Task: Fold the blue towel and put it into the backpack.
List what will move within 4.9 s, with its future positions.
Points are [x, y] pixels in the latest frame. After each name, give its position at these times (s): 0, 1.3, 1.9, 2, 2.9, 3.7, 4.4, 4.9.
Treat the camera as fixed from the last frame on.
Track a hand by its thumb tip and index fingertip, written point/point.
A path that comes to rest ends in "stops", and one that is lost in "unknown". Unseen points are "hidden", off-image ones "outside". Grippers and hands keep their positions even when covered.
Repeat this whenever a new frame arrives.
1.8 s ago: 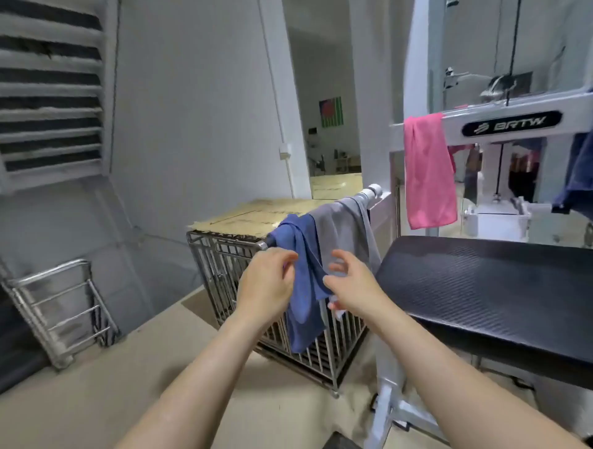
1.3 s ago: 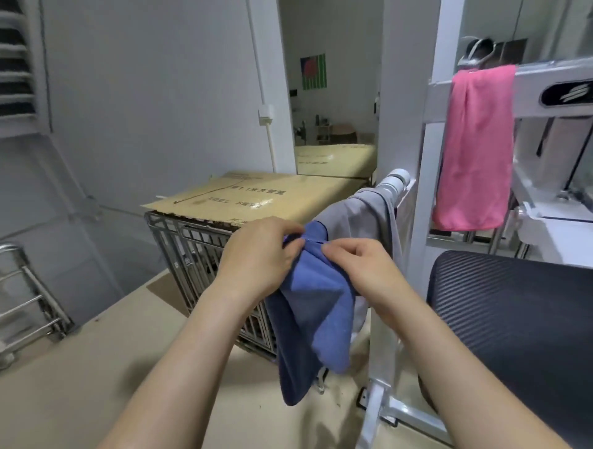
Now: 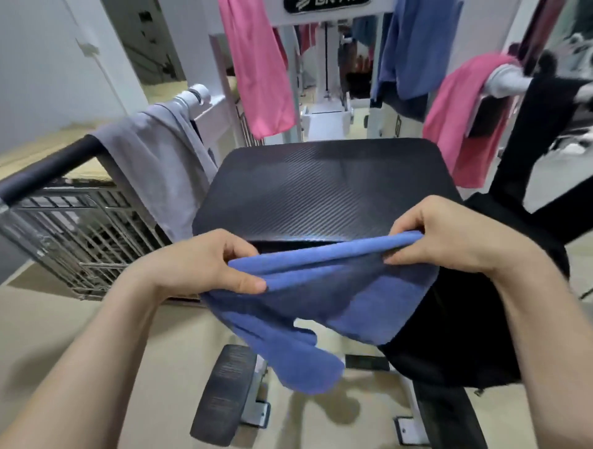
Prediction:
blue towel: [320, 296] [347, 212] [311, 207] [313, 202] [388, 199] [304, 213] [310, 209] [348, 195]
left hand: [268, 287]/[258, 289] [266, 141]/[274, 132] [375, 166]/[381, 150] [401, 173]/[413, 166] [537, 227]/[529, 233] [245, 230]/[247, 207] [421, 210]/[412, 210] [326, 182]/[306, 196]
right hand: [380, 261]/[388, 260] [416, 130]/[416, 117] [457, 170]/[439, 188] [456, 176]/[433, 199] [462, 165]/[464, 171] [301, 123]/[295, 116] [391, 130]/[387, 133] [318, 158]/[316, 156]

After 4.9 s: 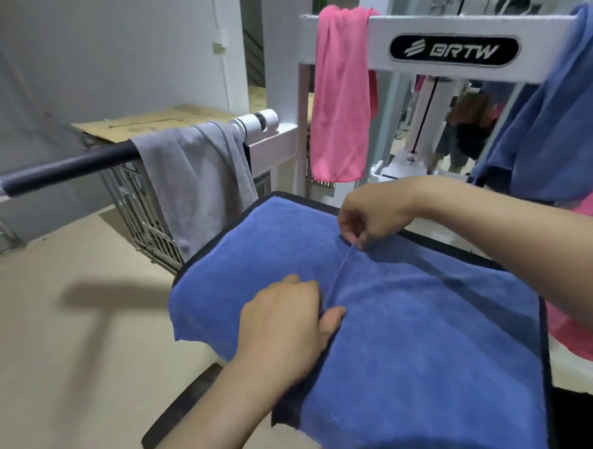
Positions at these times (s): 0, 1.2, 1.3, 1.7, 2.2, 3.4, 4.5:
blue towel: [371, 324] [304, 302] [300, 306] [301, 305] [284, 301] [299, 153] [314, 311]
left hand: [346, 296]/[312, 302] [174, 285]/[169, 320] [168, 287]/[171, 312] [173, 284]/[172, 314] [164, 285]/[156, 292] [208, 159]/[223, 162] [205, 256]/[205, 247]
right hand: [359, 246]/[356, 245] [264, 204]/[263, 206] [266, 201]/[265, 203] [275, 206]/[260, 203] [272, 201]/[277, 187] [396, 128]/[397, 127] [277, 206]/[259, 197]

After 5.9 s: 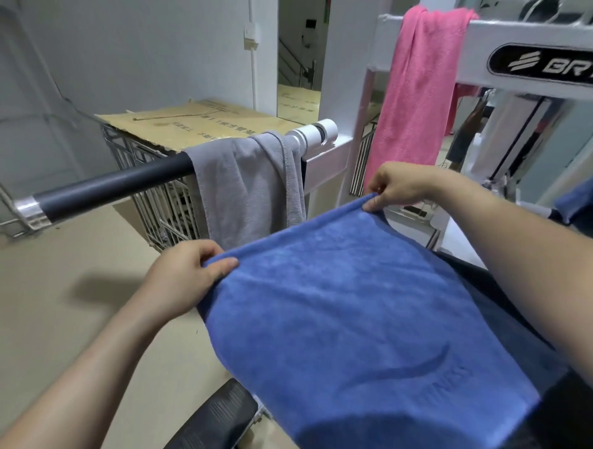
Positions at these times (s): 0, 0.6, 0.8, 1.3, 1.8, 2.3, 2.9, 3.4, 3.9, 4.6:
blue towel: [361, 324] [360, 314] [407, 371] [404, 382] [398, 390] [373, 374] [373, 341] [422, 345] [419, 322] [404, 441]
left hand: [234, 260]/[220, 273] [236, 245]/[235, 247] outside/[303, 407] outside outside [334, 380]/[303, 364] [298, 351]/[301, 325] [378, 366]/[383, 354] [340, 358]/[385, 340] outside/[382, 422]
right hand: [366, 208]/[375, 210] [440, 179]/[441, 173] [482, 219]/[468, 220] [529, 335]/[532, 341] [538, 349]/[532, 367] [466, 315]/[454, 260] [473, 284]/[455, 280] [404, 250]/[421, 239] [390, 348]/[410, 309] outside

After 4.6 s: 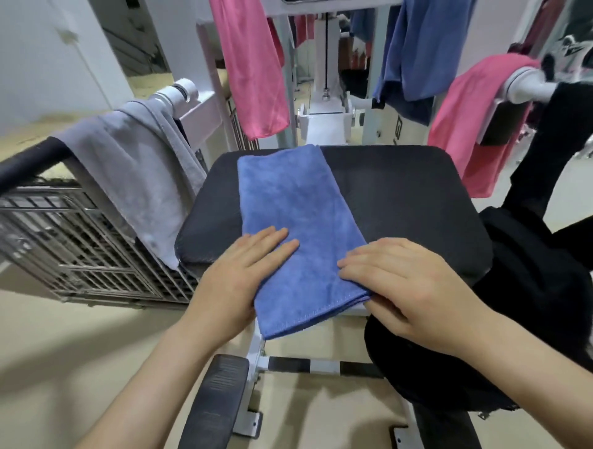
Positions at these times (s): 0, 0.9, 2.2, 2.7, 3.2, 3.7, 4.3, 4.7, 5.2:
blue towel: [301, 236] [290, 197] [264, 191] [254, 178] [280, 167] [572, 345] [516, 328] [552, 318] [502, 403]
black backpack: [500, 305] [500, 305] [500, 305] [500, 305] [500, 305] [500, 305] [463, 338] [508, 333] [530, 422]
left hand: [285, 276]/[294, 245] [251, 168]/[249, 170] [233, 170]/[230, 152] [230, 168]/[222, 136] [265, 166]/[268, 136] [536, 318]/[521, 321] [398, 376]/[406, 355] [464, 372]/[464, 378] outside/[449, 399]
right hand: [362, 281]/[346, 272] [312, 156]/[316, 163] [282, 157]/[282, 145] [235, 179]/[247, 162] [310, 198]/[292, 156] [573, 345]/[522, 239] [517, 315]/[528, 315] [559, 314]/[563, 309] [535, 397]/[504, 379]

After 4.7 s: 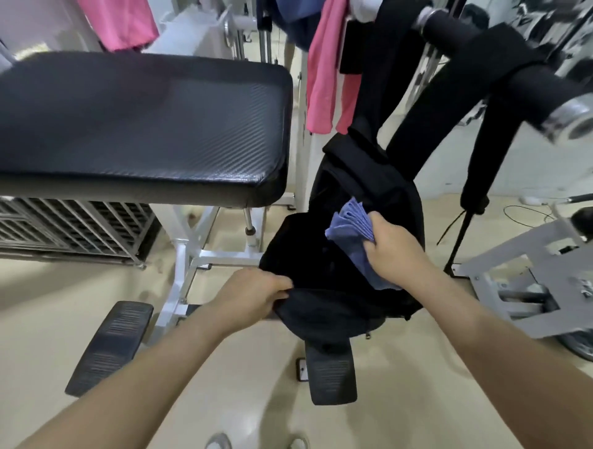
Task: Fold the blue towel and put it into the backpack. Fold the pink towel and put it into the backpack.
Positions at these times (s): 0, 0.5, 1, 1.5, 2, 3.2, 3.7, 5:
blue towel: [357, 239] [298, 316] [356, 299] [373, 283] [322, 335] [331, 323] stops
black backpack: [338, 259] [281, 305] [297, 314] [319, 308] [349, 301] [326, 307] [357, 290] [324, 183]
left hand: [283, 291]/[281, 296] [191, 342]/[181, 295] [166, 422]/[161, 409] [241, 386]/[223, 374] [263, 322]/[266, 334] [265, 348]/[249, 335] [351, 272]/[342, 223] [423, 45]/[438, 5]
right hand: [370, 237]/[372, 233] [331, 307]/[312, 294] [376, 282]/[374, 275] [399, 263]/[383, 262] [329, 317]/[326, 310] [404, 236]/[391, 190] [592, 137]/outside [457, 22]/[455, 24]

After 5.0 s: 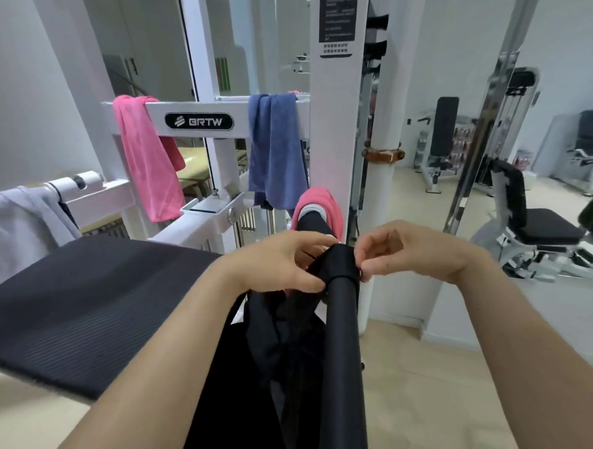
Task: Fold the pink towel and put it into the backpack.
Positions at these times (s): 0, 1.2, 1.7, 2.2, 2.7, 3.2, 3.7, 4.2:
black backpack: [273, 370] outside stops
pink towel: [318, 204] outside hidden hidden outside [122, 344] [109, 324] [105, 321]
left hand: [320, 288]/[343, 250] outside/[78, 382] unknown
right hand: [354, 271]/[358, 268] outside unknown

